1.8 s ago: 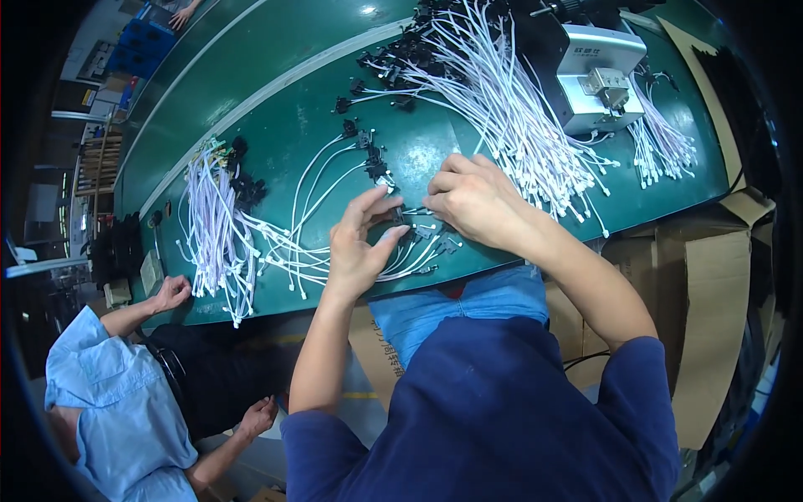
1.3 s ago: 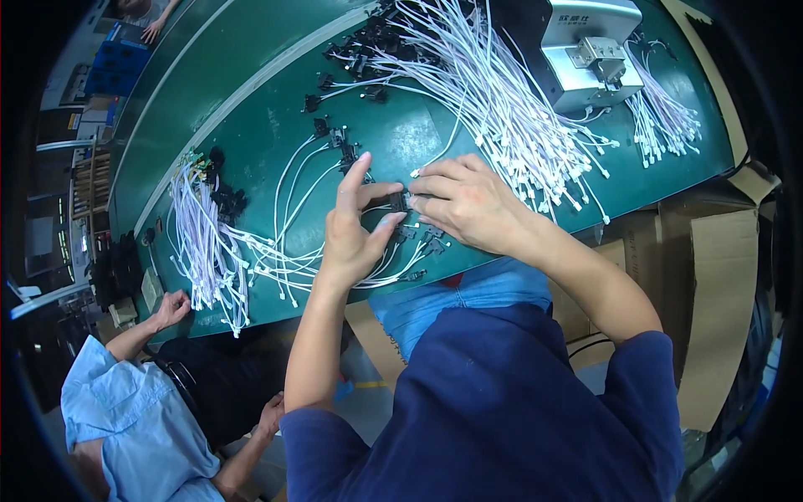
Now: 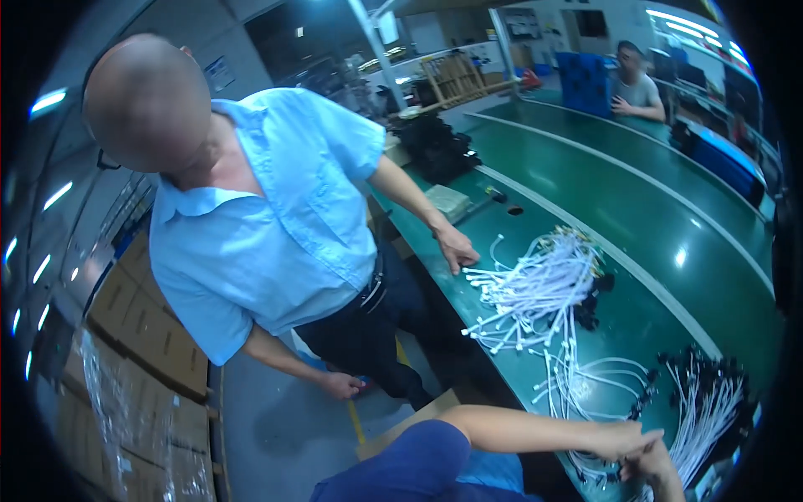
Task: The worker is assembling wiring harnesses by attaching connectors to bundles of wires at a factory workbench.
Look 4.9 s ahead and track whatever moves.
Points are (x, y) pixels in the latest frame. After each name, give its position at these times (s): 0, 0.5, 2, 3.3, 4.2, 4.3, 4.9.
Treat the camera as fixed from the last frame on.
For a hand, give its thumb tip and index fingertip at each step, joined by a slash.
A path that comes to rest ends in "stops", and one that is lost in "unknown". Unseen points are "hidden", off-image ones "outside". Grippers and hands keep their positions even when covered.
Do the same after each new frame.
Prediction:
black connector housing: hidden hidden hidden (636, 448) (618, 441) stops
left hand: (624, 453)/(661, 428) (657, 444)/(635, 466) (618, 454)/(665, 427) (626, 454)/(641, 440) (608, 446)/(643, 416) (607, 446)/(643, 413) (613, 444)/(660, 420)
right hand: (627, 449)/(627, 450) (630, 451)/(625, 460) (636, 451)/(635, 460) (638, 454)/(640, 449) (613, 466)/(626, 453) (613, 466)/(626, 452) (610, 473)/(624, 454)

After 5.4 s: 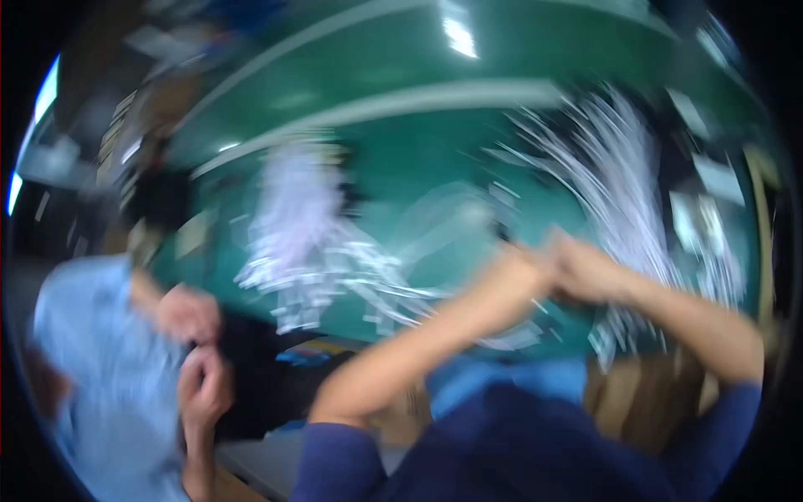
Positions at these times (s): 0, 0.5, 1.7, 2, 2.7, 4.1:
left hand: (547, 282)/(555, 272) (589, 252)/(592, 219) (523, 275)/(532, 246) (399, 213)/(392, 200) (439, 229)/(433, 223) (501, 374)/(512, 356)
right hand: (548, 278)/(553, 278) (512, 214)/(521, 216) (542, 236)/(557, 239) (563, 248)/(571, 234) (558, 295)/(560, 285) (556, 179)/(552, 158)

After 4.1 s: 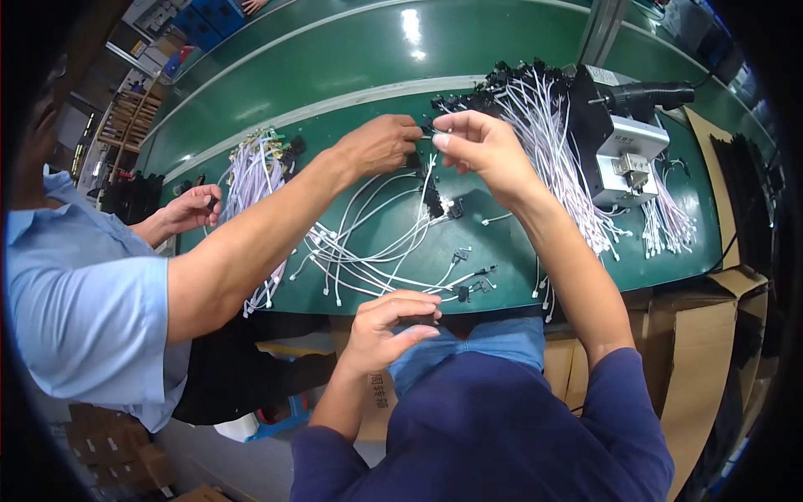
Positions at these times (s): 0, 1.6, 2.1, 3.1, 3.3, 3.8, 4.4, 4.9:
black connector housing: hidden (407, 270) (418, 258) (413, 261) (427, 256) (439, 251) stops
white wire with black switch: hidden hidden (432, 223) (434, 250) (448, 246) stops
left hand: (430, 328)/(433, 306) (409, 278)/(405, 254) (421, 274)/(405, 234) (422, 276)/(415, 244) (428, 272)/(408, 230) (443, 261)/(439, 237) stops
right hand: (439, 143)/(437, 130) (450, 230)/(442, 212) (471, 258)/(463, 240) (471, 244)/(474, 237) (476, 249)/(478, 241) (479, 252)/(479, 243) (481, 247)/(483, 239) (483, 245)/(485, 237)

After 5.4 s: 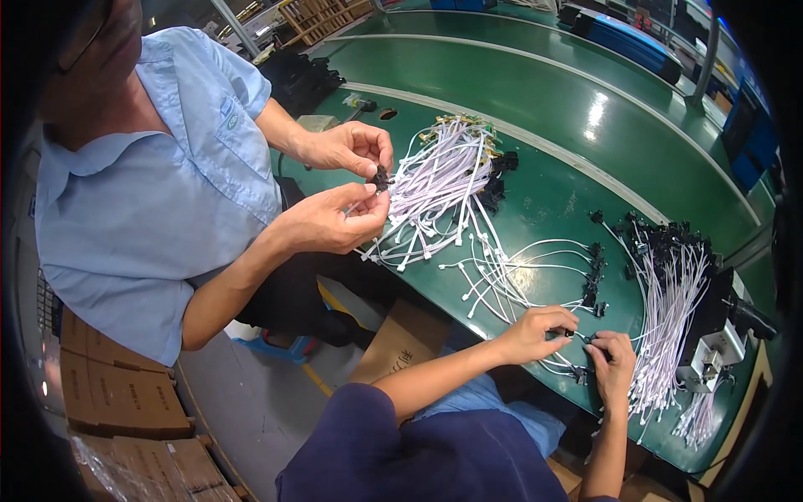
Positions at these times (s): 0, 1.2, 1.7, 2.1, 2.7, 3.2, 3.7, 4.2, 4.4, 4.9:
right hand: (592, 349)/(599, 344) (593, 348)/(600, 343) (593, 349)/(600, 344) (594, 348)/(602, 342) (597, 332)/(600, 324) (596, 343)/(599, 335) (617, 336)/(621, 329) (386, 231)/(406, 233) (380, 216)/(387, 228) (391, 216)/(387, 224)

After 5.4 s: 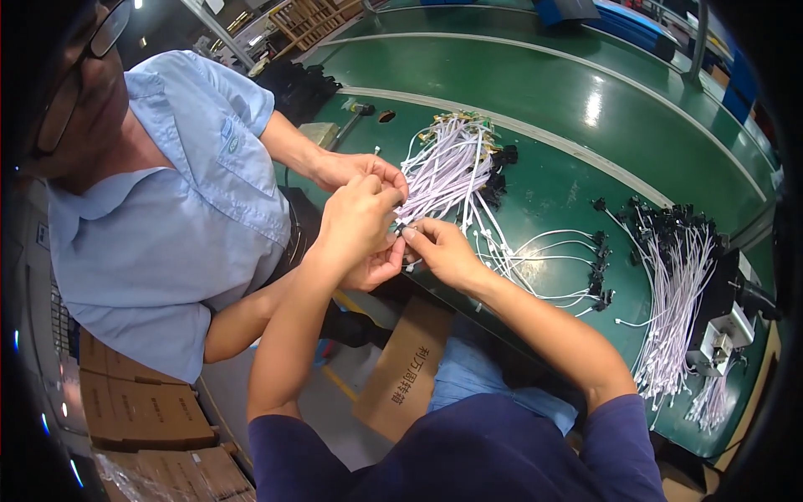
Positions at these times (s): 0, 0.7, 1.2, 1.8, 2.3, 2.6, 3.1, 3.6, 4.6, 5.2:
black connector housing: hidden (405, 207) (434, 192) (465, 177) (462, 175) (466, 176) (456, 172) (452, 174) (445, 179) hidden
left hand: (390, 224)/(394, 200) (390, 220)/(381, 202) (451, 205)/(452, 188) (451, 184)/(462, 190) (460, 203)/(449, 173) (460, 203)/(446, 175) (443, 174)/(450, 183) (456, 176)/(461, 183) (433, 180)/(434, 190) (407, 174)/(410, 182)
right hand: (404, 230)/(405, 244) (416, 211)/(406, 208) (456, 159)/(468, 182) (467, 164)/(466, 162) (463, 158)/(465, 172) (466, 158)/(469, 171) (459, 165)/(460, 157) (449, 214)/(437, 196) (472, 194)/(480, 172) (475, 187)/(492, 155)

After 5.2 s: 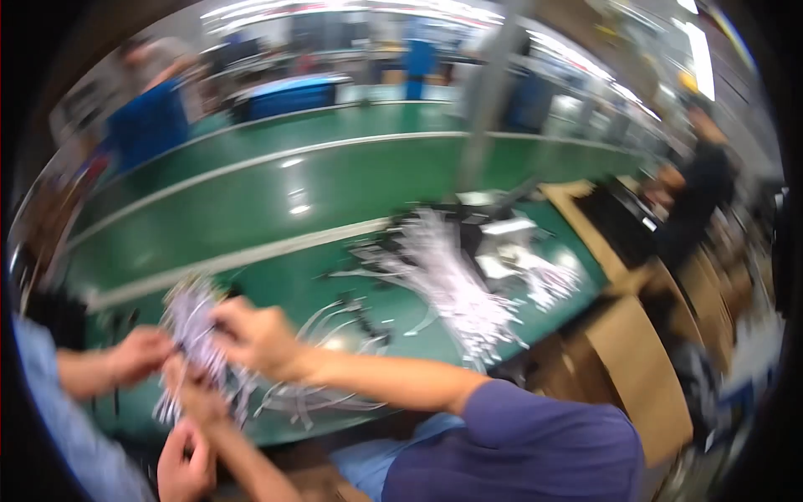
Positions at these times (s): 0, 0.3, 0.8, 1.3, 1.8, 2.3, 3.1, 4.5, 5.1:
black connector housing: hidden hidden hidden (202, 343) hidden hidden (233, 368) (243, 360) (241, 358)
white wire with black switch: (197, 395) (197, 395) (203, 368) (235, 385) hidden hidden hidden hidden hidden
left hand: (174, 361)/(181, 367) (198, 334)/(201, 340) (183, 340)/(190, 346) (198, 352)/(206, 361) (227, 356)/(234, 361) (228, 358)/(235, 363) (221, 366)/(231, 375) (233, 369)/(240, 376) (232, 364)/(239, 373)
right hand: (219, 342)/(212, 309) (232, 318)/(241, 276) (249, 299)/(247, 269) (237, 342)/(234, 322) (243, 355)/(244, 333) (241, 359)/(229, 333) (243, 373)/(222, 350) (248, 361)/(229, 343) (253, 360)/(228, 344)

